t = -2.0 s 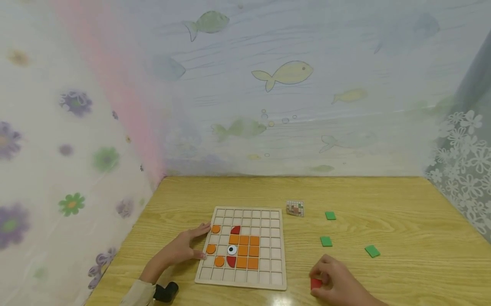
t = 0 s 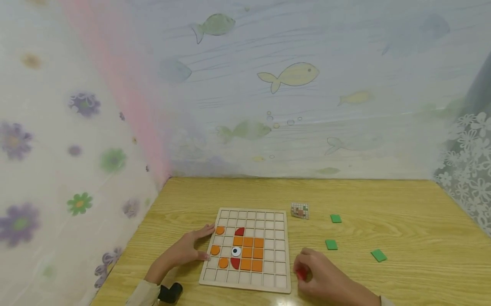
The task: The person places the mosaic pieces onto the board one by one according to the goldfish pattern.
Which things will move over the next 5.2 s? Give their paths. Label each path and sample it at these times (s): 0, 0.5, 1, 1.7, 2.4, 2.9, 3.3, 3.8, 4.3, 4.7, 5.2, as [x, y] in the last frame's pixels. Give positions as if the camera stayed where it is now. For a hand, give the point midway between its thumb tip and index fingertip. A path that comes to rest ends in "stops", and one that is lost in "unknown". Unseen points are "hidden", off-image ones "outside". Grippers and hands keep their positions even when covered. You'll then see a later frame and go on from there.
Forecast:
red quarter-circle tile: [302, 273] [285, 264] [272, 263] [268, 265] stops
green square tile: [331, 244] [331, 244] [331, 244] [331, 244] [331, 244] [331, 244] [331, 244] [331, 244] [331, 246] [329, 244] [315, 234]
right hand: [297, 278] [280, 267] [267, 267] [261, 267] [267, 265] [289, 256] [310, 249] [325, 246] [324, 247] [323, 244] [310, 234]

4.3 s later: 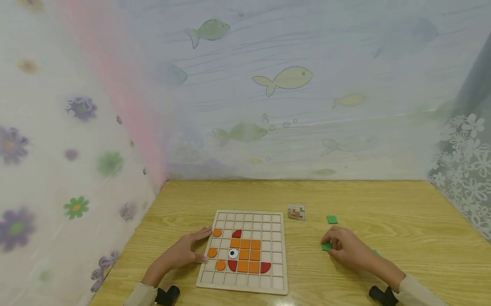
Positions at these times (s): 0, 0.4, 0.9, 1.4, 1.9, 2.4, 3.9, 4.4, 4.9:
green square tile: [327, 247] [325, 244] [311, 235] [295, 230] [279, 227] [267, 227] stops
right hand: [320, 248] [320, 245] [307, 235] [292, 230] [275, 228] [265, 227] [283, 222] [302, 222] [319, 222]

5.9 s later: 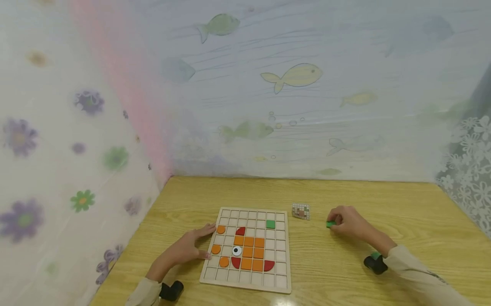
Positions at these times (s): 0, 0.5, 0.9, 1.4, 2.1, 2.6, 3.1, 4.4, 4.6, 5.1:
green square tile: [331, 224] [315, 226] [305, 228] [292, 231] [273, 234] stops
right hand: [325, 225] [312, 226] [301, 229] [289, 231] [270, 234] [267, 233] [275, 235] [344, 248] [352, 251] [372, 258]

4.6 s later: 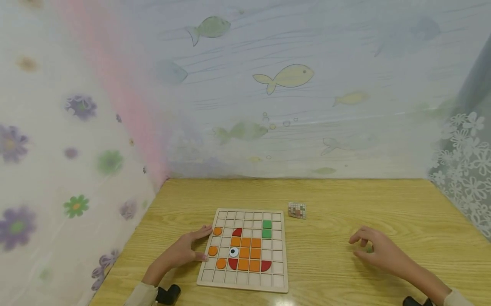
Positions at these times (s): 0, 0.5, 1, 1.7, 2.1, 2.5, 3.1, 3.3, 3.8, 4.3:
green square tile: [371, 250] [375, 254] [369, 253] [348, 243] [334, 239] [319, 233] [298, 230] [291, 231] [281, 233] [276, 233]
right hand: [347, 249] [367, 255] [364, 255] [344, 244] [330, 240] [314, 235] [295, 231] [289, 231] [278, 233] [274, 235]

